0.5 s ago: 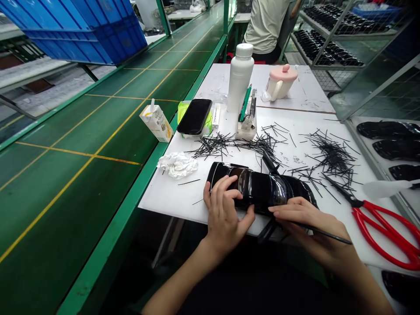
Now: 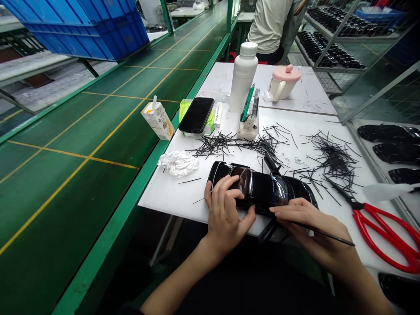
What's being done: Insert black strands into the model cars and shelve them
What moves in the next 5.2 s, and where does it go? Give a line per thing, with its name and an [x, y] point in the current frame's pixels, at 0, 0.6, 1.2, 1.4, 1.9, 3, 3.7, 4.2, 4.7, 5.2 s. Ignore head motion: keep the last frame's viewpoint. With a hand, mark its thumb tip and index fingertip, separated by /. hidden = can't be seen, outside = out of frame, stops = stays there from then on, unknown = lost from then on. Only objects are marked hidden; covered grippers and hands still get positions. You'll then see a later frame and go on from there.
black model car: [261, 191] [261, 190] [256, 190] [254, 190] [252, 190] [257, 192] [254, 193] [252, 197] [255, 193] [254, 190]
black tweezers: [324, 233] [313, 231] [300, 219] [301, 219] [315, 221] [382, 215] hidden hidden hidden [309, 187]
thin metal pick: hidden hidden hidden hidden hidden hidden hidden [252, 109] [299, 150] [278, 208]
left hand: [249, 203]/[244, 202] [249, 202]/[243, 202] [248, 202]/[241, 203] [248, 203]/[241, 203] [246, 204]/[241, 204] [243, 204]/[239, 205] [238, 204]/[237, 204] [236, 208]/[238, 200] [238, 205]/[239, 191] [240, 204]/[241, 190]
right hand: [286, 222]/[275, 219] [283, 223]/[271, 219] [273, 217]/[264, 215] [271, 216]/[262, 214] [279, 217]/[272, 213] [354, 209]/[361, 208] [258, 123]/[259, 120] [257, 91]/[266, 100] [325, 125]/[332, 140] [301, 206]/[301, 217]

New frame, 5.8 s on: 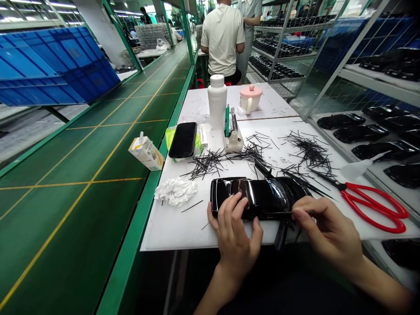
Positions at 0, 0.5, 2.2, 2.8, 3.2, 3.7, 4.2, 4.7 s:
black model car: [260, 198] [258, 199] [265, 201] [260, 190] [253, 189] [255, 186] [268, 183] [265, 183]
black tweezers: [306, 184] [306, 184] [306, 184] [306, 184] [299, 177] [334, 209] outside outside
right hand: [297, 213]/[299, 218] [304, 212]/[307, 217] [315, 192]/[294, 179] [339, 264]/[299, 235] [320, 185]/[310, 184] [340, 195]/[325, 194] [378, 204]/[382, 200] [356, 220]/[365, 218]

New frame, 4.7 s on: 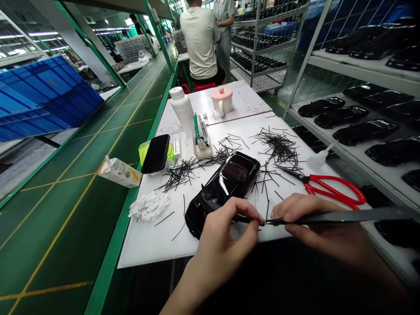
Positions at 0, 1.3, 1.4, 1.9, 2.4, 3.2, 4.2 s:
black tweezers: [341, 217] [341, 220] [340, 222] [351, 207] [306, 208] [273, 213] [273, 206]
left hand: [255, 221]/[258, 222] [263, 227]/[250, 234] [255, 223]/[245, 235] [247, 216]/[237, 231] [189, 226]/[189, 222] [144, 257]/[147, 249] [193, 209]/[199, 203]
right hand: [284, 226]/[287, 225] [287, 227]/[292, 224] [289, 227]/[297, 225] [305, 212]/[316, 206] [270, 209]/[272, 206] [251, 205]/[245, 206] [250, 204]/[245, 202]

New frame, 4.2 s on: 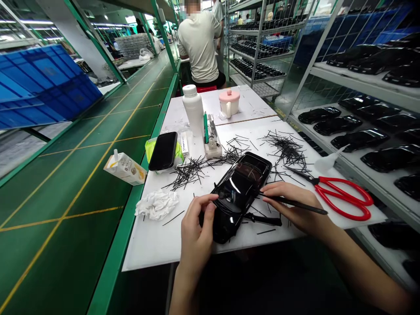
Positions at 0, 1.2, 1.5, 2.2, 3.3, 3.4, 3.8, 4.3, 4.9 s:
black tweezers: [293, 203] [289, 194] [289, 194] [289, 188] [297, 189] stops
left hand: [211, 204]/[216, 199] [239, 187]/[247, 180] stops
right hand: [268, 201]/[264, 199] [262, 196]/[261, 199] [263, 196]/[263, 200] [260, 190]/[259, 193] [290, 184]/[289, 183] [273, 192]/[267, 191] [249, 199]/[251, 197] [248, 196]/[248, 198] [254, 196]/[249, 196]

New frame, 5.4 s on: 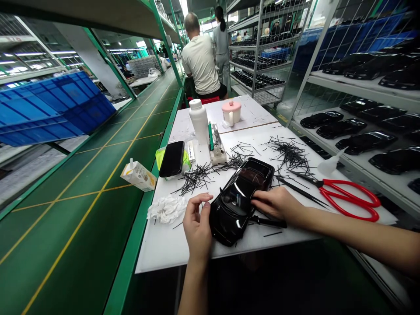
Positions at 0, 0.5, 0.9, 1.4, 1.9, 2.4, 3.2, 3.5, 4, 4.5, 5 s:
left hand: [207, 202]/[210, 200] [221, 204]/[222, 196] [223, 202]/[221, 192] [224, 201]/[223, 193] [243, 195]/[252, 186] [260, 192]/[266, 196] [251, 198]/[260, 193] [261, 191]/[264, 179] [260, 191]/[258, 182] [262, 193]/[260, 190] [263, 196]/[262, 192]
right hand: [254, 200]/[252, 204] [257, 199]/[253, 205] [258, 201]/[252, 205] [267, 204]/[259, 210] [277, 217]/[267, 222] [283, 220]/[274, 226] [273, 164]/[272, 165] [273, 159]/[274, 164] [267, 189]/[270, 194] [266, 193]/[271, 201] [268, 194]/[271, 203]

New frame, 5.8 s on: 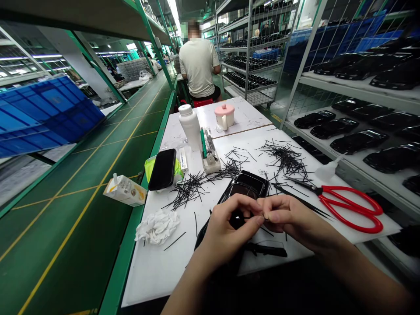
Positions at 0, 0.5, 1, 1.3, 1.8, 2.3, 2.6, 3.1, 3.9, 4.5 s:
left hand: [264, 218]/[260, 214] [265, 220]/[262, 218] [265, 221]/[262, 217] [263, 219]/[261, 217] [261, 219]/[259, 218] [261, 220]/[256, 219] [257, 218]/[248, 219] [258, 215]/[247, 219] stops
right hand: [266, 218]/[270, 225] [266, 217]/[270, 224] [264, 216]/[270, 224] [262, 215]/[270, 221] [266, 214]/[266, 222] [267, 216]/[269, 224] [267, 215]/[265, 221] [266, 214]/[262, 218] [267, 214]/[259, 217] [266, 212]/[259, 217]

